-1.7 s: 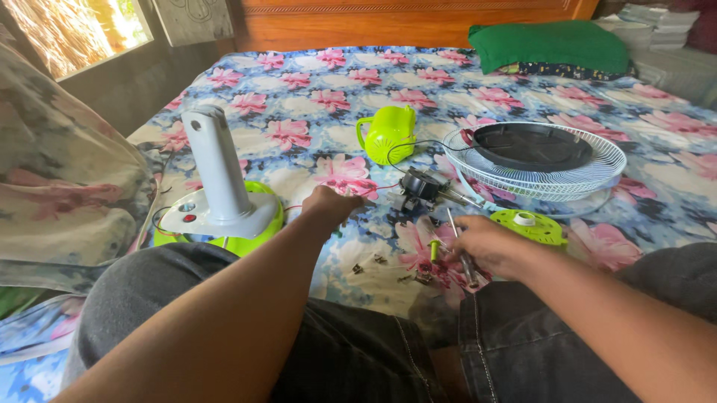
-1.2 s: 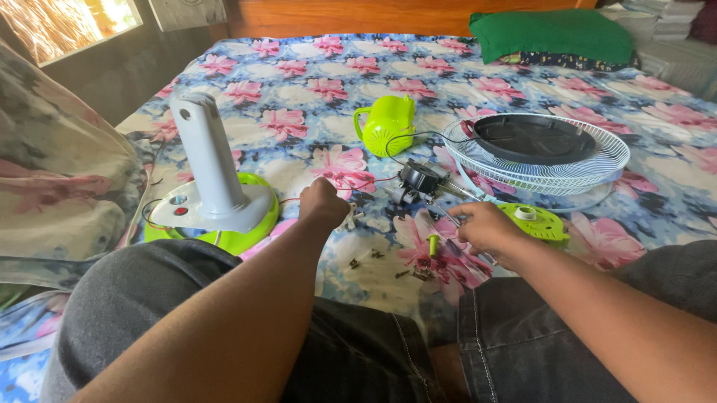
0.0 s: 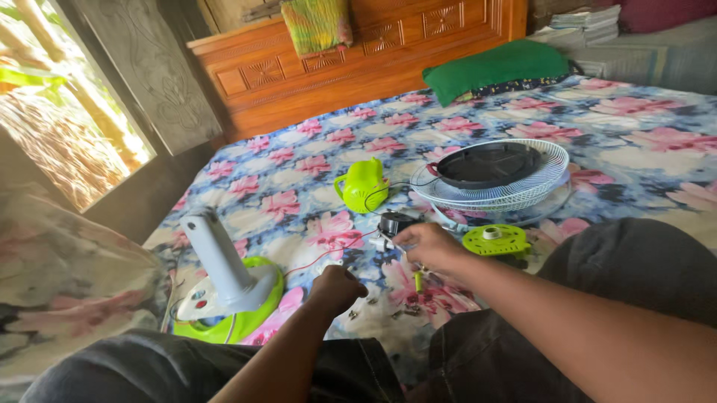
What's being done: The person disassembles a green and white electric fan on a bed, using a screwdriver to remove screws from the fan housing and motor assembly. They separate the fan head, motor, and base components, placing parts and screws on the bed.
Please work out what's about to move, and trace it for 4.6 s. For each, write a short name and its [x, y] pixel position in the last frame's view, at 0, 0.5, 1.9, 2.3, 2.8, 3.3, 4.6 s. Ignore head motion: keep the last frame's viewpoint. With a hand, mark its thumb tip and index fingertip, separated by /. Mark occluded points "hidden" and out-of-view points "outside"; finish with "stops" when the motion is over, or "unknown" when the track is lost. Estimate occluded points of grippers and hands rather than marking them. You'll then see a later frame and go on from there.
clear-handled screwdriver: [395, 245] [373, 284] [373, 284] [373, 284] [373, 284] [373, 284] [370, 275]
black round motor housing: [394, 224] [394, 224] [376, 230] [282, 246] [271, 260] [243, 292] [243, 292]
white pivot bracket with metal link: hidden hidden hidden [384, 237] [367, 222] [358, 197] [280, 225]
small silver motor with shaft: [406, 231] [406, 231] [402, 234] hidden hidden hidden [369, 238]
left hand: [367, 291]/[358, 288] [353, 264]/[345, 259] [347, 232]/[360, 239] [280, 251]/[265, 267] [294, 250]/[266, 259] [359, 202]/[353, 183] [279, 196]/[288, 199]
right hand: [413, 258]/[399, 242] [406, 263]/[398, 257] [391, 215]/[389, 221] [396, 250]/[382, 223] [373, 234]/[374, 214] [372, 212]/[367, 192] [375, 287]/[380, 272]

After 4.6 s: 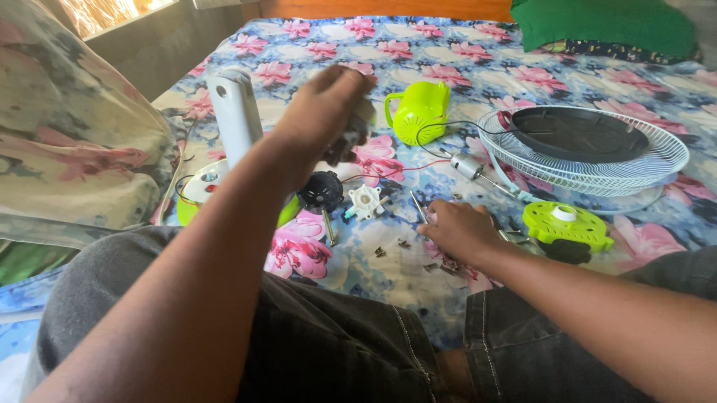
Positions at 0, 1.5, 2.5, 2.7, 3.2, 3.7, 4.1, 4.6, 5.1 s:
clear-handled screwdriver: [423, 216] [493, 147] [491, 158] [495, 154] [489, 168] [486, 184] [484, 205] [480, 221] [471, 225]
white pivot bracket with metal link: [355, 121] [398, 127] [398, 133] [400, 131] [403, 156] [406, 167] [395, 176] [392, 198] [389, 213]
left hand: [369, 76]/[371, 89] [425, 139]/[427, 124] [421, 151]/[426, 127] [422, 149]/[426, 127] [415, 168]/[419, 153] [411, 186]/[406, 177] [406, 200]/[399, 187] [395, 221]/[387, 214] [392, 236]/[383, 228]
right hand: [425, 230]/[433, 216] [509, 145]/[478, 165] [508, 151]/[481, 177] [513, 146]/[481, 174] [507, 166]/[481, 189] [498, 193]/[478, 201] [494, 192]/[456, 231] [491, 210]/[447, 232] [479, 228]/[457, 228]

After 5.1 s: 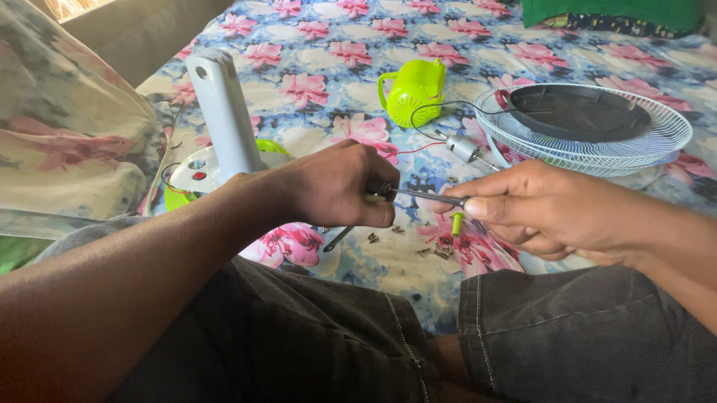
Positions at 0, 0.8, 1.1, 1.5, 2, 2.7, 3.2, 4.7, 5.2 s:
clear-handled screwdriver: [466, 203] [490, 178] [484, 190] [475, 204] [477, 193] [491, 201] [504, 207] [506, 206] [519, 214]
white pivot bracket with metal link: [381, 191] [398, 147] [387, 164] [380, 193] [382, 194] [394, 201] [395, 204] [402, 207] [407, 204]
left hand: [383, 214]/[374, 206] [431, 171]/[414, 175] [402, 186]/[383, 175] [383, 213]/[365, 204] [386, 210]/[363, 205] [396, 223]/[375, 210] [397, 226]/[380, 212] [407, 231]/[385, 214] [410, 231]/[390, 213]
right hand: [474, 206]/[452, 207] [504, 165]/[475, 203] [500, 176]/[471, 206] [491, 194]/[443, 213] [488, 180]/[453, 198] [490, 189]/[483, 211] [490, 197]/[463, 234] [517, 198]/[489, 200] [505, 205]/[468, 247]

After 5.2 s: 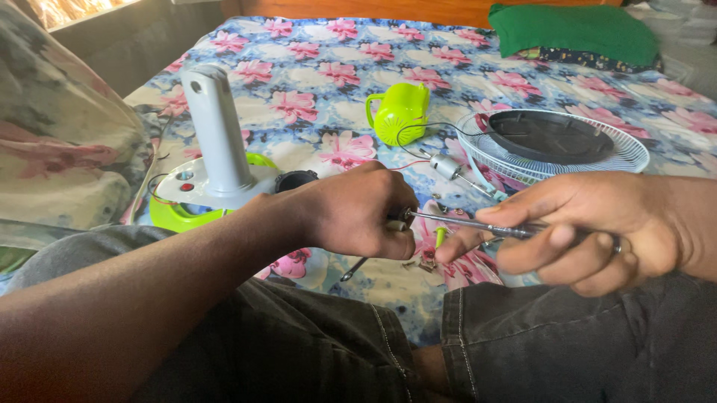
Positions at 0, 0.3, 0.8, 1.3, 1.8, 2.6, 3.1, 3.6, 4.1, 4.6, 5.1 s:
clear-handled screwdriver: [502, 231] [471, 232] [495, 238] [471, 233] [499, 232] [484, 225] [518, 229] [502, 225] [480, 227] [494, 232] [502, 250]
left hand: [402, 245]/[383, 228] [394, 255]/[376, 238] [403, 256]/[381, 239] [404, 253]/[384, 237] [407, 249]/[385, 235] [408, 247]/[388, 232] [413, 240]/[395, 226] [411, 244]/[390, 228] [402, 250]/[380, 237] [403, 253]/[378, 237] [403, 260]/[387, 241]
right hand: [490, 223]/[456, 261] [470, 246]/[438, 232] [479, 225]/[467, 254] [471, 244]/[442, 227] [498, 216]/[472, 248] [488, 239]/[467, 220] [486, 217]/[463, 220] [501, 214]/[455, 239] [478, 239]/[449, 226] [486, 228]/[447, 230] [477, 233]/[455, 262]

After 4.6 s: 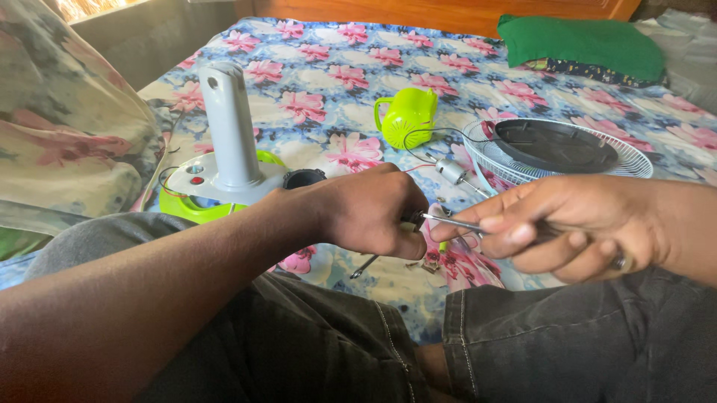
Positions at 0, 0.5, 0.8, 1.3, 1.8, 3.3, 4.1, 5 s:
clear-handled screwdriver: [506, 233] [515, 250] [518, 237] [500, 229] [520, 238] [532, 200] [526, 222] [495, 225]
white pivot bracket with metal link: [410, 222] [412, 226] [417, 223] [411, 222] [415, 224] [413, 182] [410, 206] [413, 212]
left hand: [417, 249]/[391, 232] [416, 256]/[399, 237] [420, 250]/[400, 236] [416, 249]/[396, 233] [423, 252]/[401, 236] [427, 208]/[414, 199] [412, 231]/[394, 217] [414, 238]/[396, 225]
right hand: [499, 228]/[459, 229] [491, 232]/[467, 261] [509, 217]/[478, 243] [485, 240]/[451, 223] [492, 221]/[486, 243] [525, 184]/[485, 204] [502, 209]/[484, 227] [501, 228]/[470, 214]

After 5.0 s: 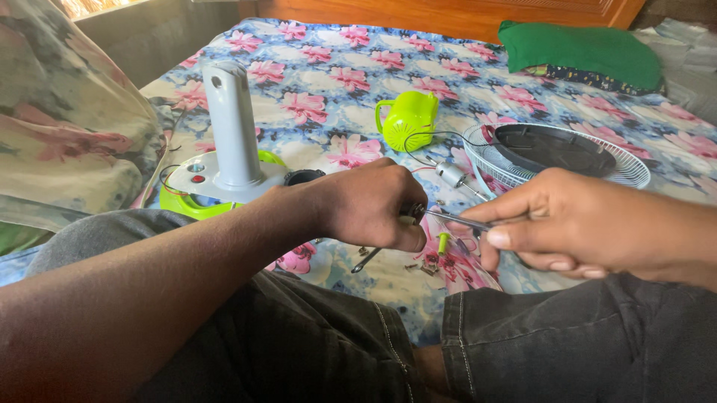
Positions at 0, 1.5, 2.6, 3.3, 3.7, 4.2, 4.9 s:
clear-handled screwdriver: [491, 228] [527, 220] [508, 178] [506, 196] [504, 196] [513, 203] [508, 203]
white pivot bracket with metal link: [411, 215] [416, 175] [414, 174] [412, 197] [411, 193] [412, 198] [412, 203]
left hand: [411, 240]/[393, 228] [431, 195]/[407, 189] [431, 191]/[410, 183] [426, 223]/[404, 215] [424, 220]/[408, 212] [426, 226]/[399, 216] [425, 229]/[399, 220]
right hand: [497, 231]/[466, 218] [511, 208]/[488, 221] [527, 187]/[498, 174] [515, 203]/[502, 198] [507, 204]/[498, 197] [514, 201]/[498, 218] [507, 221]/[484, 205]

